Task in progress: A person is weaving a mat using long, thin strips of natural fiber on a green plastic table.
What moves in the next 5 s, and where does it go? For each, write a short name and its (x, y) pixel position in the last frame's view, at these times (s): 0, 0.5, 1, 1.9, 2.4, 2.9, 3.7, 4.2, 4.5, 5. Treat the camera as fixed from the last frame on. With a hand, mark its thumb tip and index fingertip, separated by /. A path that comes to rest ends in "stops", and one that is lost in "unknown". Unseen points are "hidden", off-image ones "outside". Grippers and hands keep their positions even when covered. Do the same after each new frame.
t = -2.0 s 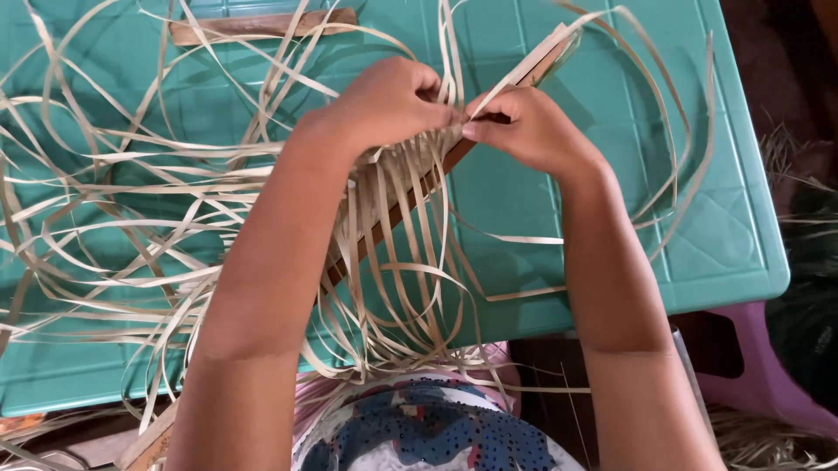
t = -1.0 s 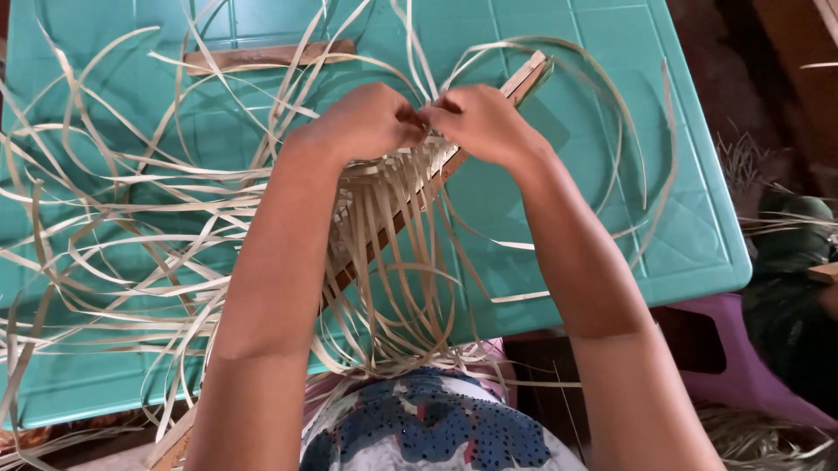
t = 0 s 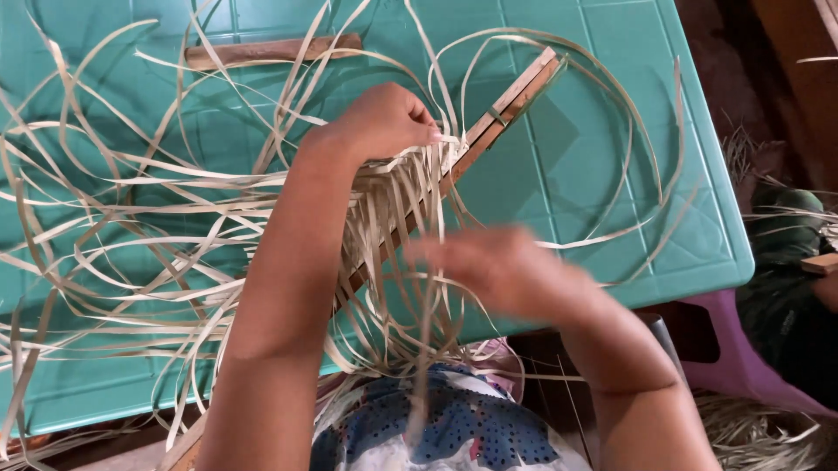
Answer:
long pale fiber strip: (429, 294) (454, 306) stops
long pale fiber strip: (596, 63) (596, 63) (596, 63) (590, 67) (532, 78) (492, 126) (469, 80) (493, 75) (500, 68) (511, 98)
left hand: (435, 136)/(423, 149) (433, 140)/(403, 132) (434, 136)/(433, 150) (444, 141)/(416, 138) (446, 133)/(430, 150) (448, 138)/(427, 146) (450, 133)/(427, 145) (451, 138)/(428, 136) (455, 142)/(429, 134) (449, 145)/(434, 148)
right hand: (457, 259)/(414, 256) (439, 192)/(458, 177) (473, 118)/(482, 126) (462, 120)/(462, 126) (502, 129)/(517, 119) (445, 193)/(465, 202) (500, 91)/(496, 91) (475, 120)/(485, 128) (471, 100)/(483, 113) (478, 134)/(488, 137)

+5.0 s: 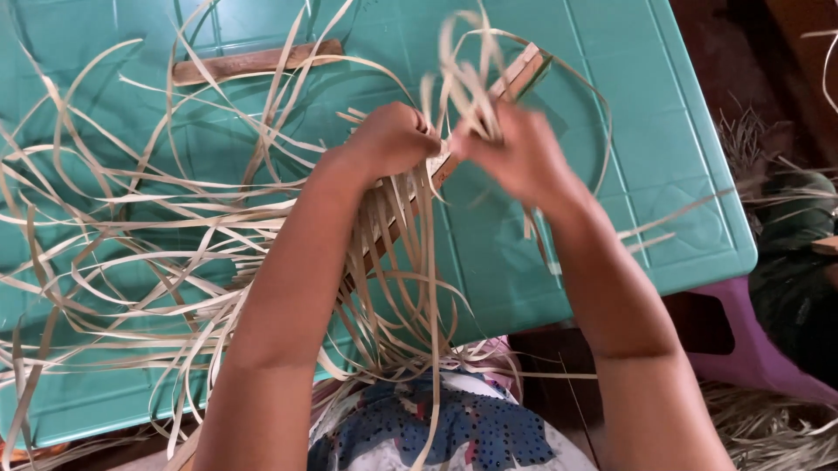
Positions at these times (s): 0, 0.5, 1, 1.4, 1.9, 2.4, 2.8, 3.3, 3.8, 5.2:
long pale fiber strip: (478, 98) (526, 139) (573, 112) (504, 140) (499, 45) (526, 20) (522, 55) (513, 75) (511, 93) (485, 75)
left hand: (427, 147)/(409, 152) (439, 141)/(418, 153) (447, 141)/(420, 153) (440, 135)/(406, 155) (453, 156)/(418, 159) (441, 129)/(420, 114) (469, 118)/(464, 116) (436, 128)/(438, 144) (433, 127)/(435, 137) (435, 126)/(428, 135)
right hand: (451, 136)/(462, 138) (507, 208)/(500, 210) (472, 154)/(470, 147) (473, 34)/(475, 51) (452, 153)/(456, 138) (449, 135)/(453, 131) (452, 137)/(471, 143) (452, 141)/(449, 134) (454, 137)/(447, 134) (459, 138)/(458, 138)

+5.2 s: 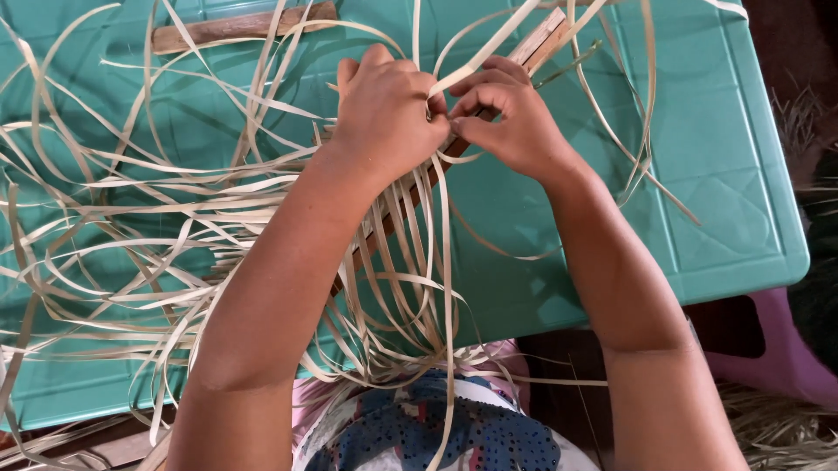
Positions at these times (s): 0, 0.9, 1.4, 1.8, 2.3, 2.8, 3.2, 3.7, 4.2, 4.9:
long pale fiber strip: (491, 50) (530, 88) (511, 69) (490, 64) (458, 56) (224, 177) (176, 116) (226, 70) (238, 87) (139, 84)
left hand: (433, 110)/(425, 120) (425, 128)/(423, 146) (434, 124)/(440, 134) unknown

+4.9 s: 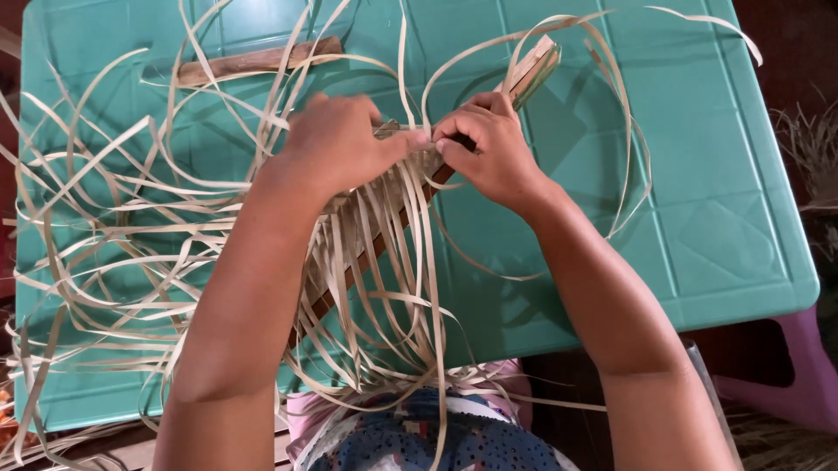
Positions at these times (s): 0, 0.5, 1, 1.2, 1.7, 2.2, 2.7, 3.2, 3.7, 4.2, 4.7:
long pale fiber strip: (151, 124) (146, 127) (195, 185) (209, 171) (223, 142) (237, 123) (237, 114) (213, 142) (211, 101) (226, 105) (185, 158)
left hand: (425, 137)/(387, 142) (420, 145)/(401, 155) (425, 148)/(418, 151) (421, 134)/(407, 151) (430, 135)/(414, 156) (436, 144)/(415, 148) (442, 129)/(410, 170) (433, 137)/(409, 140) (432, 148)/(418, 159) (422, 143)/(419, 154) (411, 143)/(377, 152)

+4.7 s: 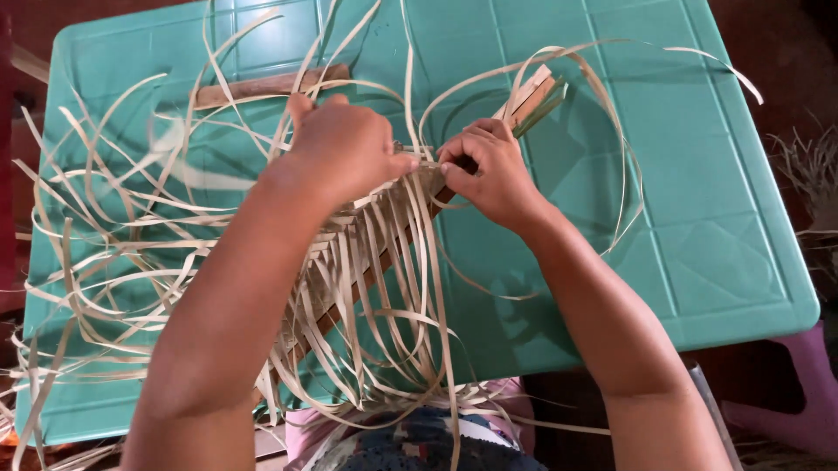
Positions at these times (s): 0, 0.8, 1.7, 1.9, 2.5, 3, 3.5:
long pale fiber strip: (196, 177) (171, 104) stops
thin curled fiber strip: (484, 289) (484, 289) (484, 289) (484, 289) (481, 267) (477, 102) outside
left hand: (415, 165)/(381, 173) (426, 164)/(406, 179) (428, 157)/(395, 175) (428, 157)/(396, 177) (432, 162)/(401, 177) (417, 162)/(386, 156) (424, 165)/(394, 173)
right hand: (443, 170)/(445, 167) (446, 167)/(450, 164) (436, 200)/(446, 170) (439, 180)/(445, 166) (452, 149)/(444, 144) (490, 81)/(481, 86) (508, 80)/(505, 96)

